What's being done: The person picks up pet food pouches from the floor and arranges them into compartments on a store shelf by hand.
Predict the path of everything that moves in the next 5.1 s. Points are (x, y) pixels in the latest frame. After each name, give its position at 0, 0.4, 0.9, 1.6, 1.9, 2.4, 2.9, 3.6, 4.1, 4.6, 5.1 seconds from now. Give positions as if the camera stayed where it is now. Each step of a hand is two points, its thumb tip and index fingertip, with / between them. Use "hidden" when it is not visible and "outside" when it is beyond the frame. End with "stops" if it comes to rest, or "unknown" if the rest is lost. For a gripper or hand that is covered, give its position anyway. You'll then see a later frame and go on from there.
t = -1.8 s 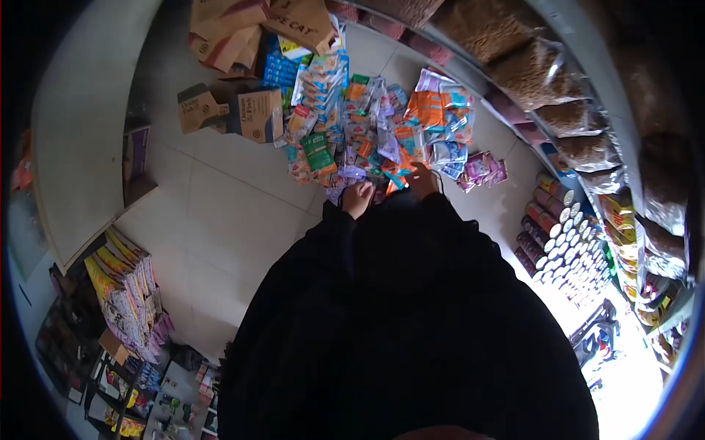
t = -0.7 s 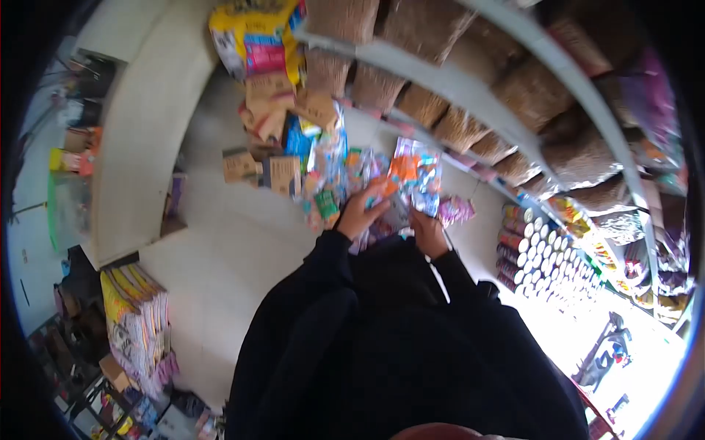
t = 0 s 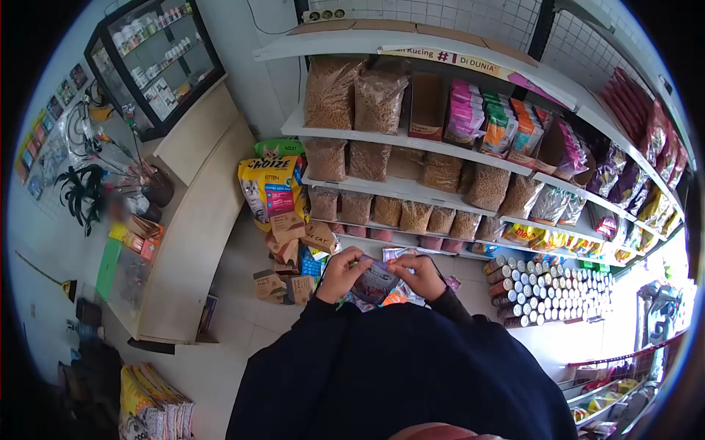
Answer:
lavender pet food pouch: (374, 283) (365, 260) (356, 251) (412, 217) (448, 176) (455, 111) (439, 96) (427, 97) (426, 100) (426, 100) (437, 94)
left hand: (370, 262)/(364, 265) (355, 237)/(361, 240) (352, 236)/(355, 237) (421, 205)/(414, 204) (454, 166)/(446, 168) (419, 135)/(418, 132) (440, 134)/(435, 134) stops
right hand: (391, 270)/(391, 270) (381, 238)/(382, 238) (370, 236)/(371, 233) (430, 204)/(429, 199) (465, 165)/(464, 161) (475, 99)/(469, 93) (454, 85)/(451, 83) (425, 69)/(425, 55) (423, 67)/(423, 53) (422, 69)/(421, 55) (474, 88)/(470, 85)

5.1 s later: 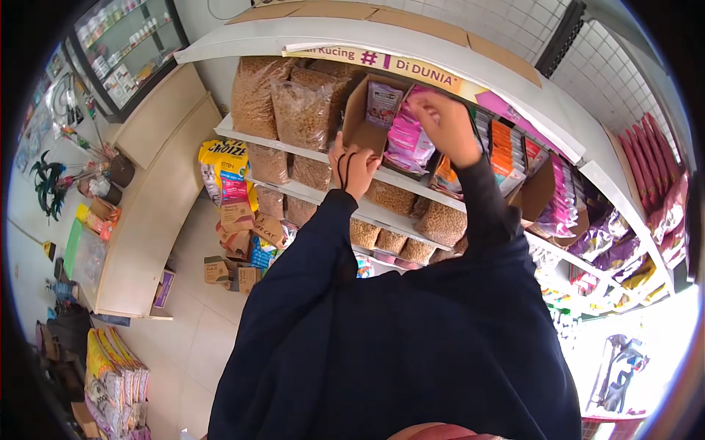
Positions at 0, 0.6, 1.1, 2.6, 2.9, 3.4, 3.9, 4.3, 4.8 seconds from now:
box of pink pouches: (410, 137) (410, 137) (410, 137) (426, 135) (425, 137) (425, 136) (421, 142) stops
left hand: (377, 162)/(372, 159) (405, 179)/(408, 169) (402, 160)/(391, 160) (416, 167)/(421, 134) (416, 170)/(420, 138) (414, 172)/(419, 136) (401, 189)/(389, 142) (344, 234)/(326, 196) (241, 302)/(240, 292)
right hand: (416, 109)/(414, 102) (420, 204)/(422, 188) (417, 194)/(427, 173) unknown

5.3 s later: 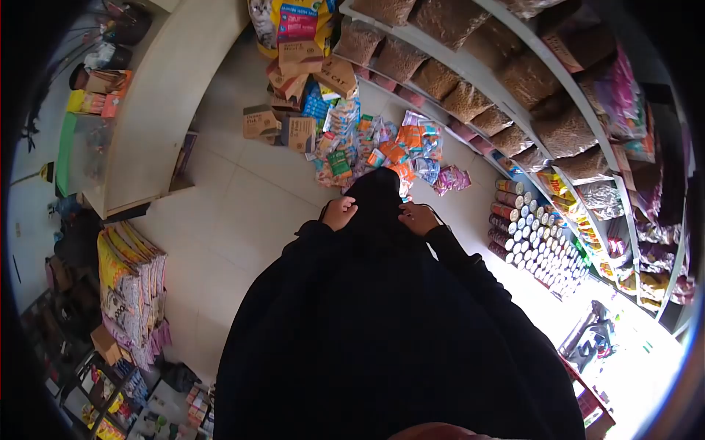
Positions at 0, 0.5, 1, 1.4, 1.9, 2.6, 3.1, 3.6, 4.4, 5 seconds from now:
lavender pet food pouch: (380, 130) (380, 130) (380, 130) (380, 130) (375, 140) (405, 147) (443, 179) (486, 202) (625, 80) (577, 16)
left hand: (357, 207)/(353, 200) (368, 205)/(364, 202) (363, 185)/(361, 184) (370, 167)/(367, 161) (370, 163)/(368, 160) (394, 154)/(395, 150) (423, 181)/(431, 157) (500, 163)/(500, 157) (571, 84)/(572, 68) (571, 90)/(582, 68)
right hand: (399, 218)/(401, 206) (398, 200)/(401, 197) (391, 173)/(393, 169) (385, 143)/(390, 137) (383, 149)/(388, 154) (412, 172)/(414, 179) (474, 178)/(471, 173) (540, 199)/(520, 191) (648, 91)/(646, 83) (594, 8)/outside

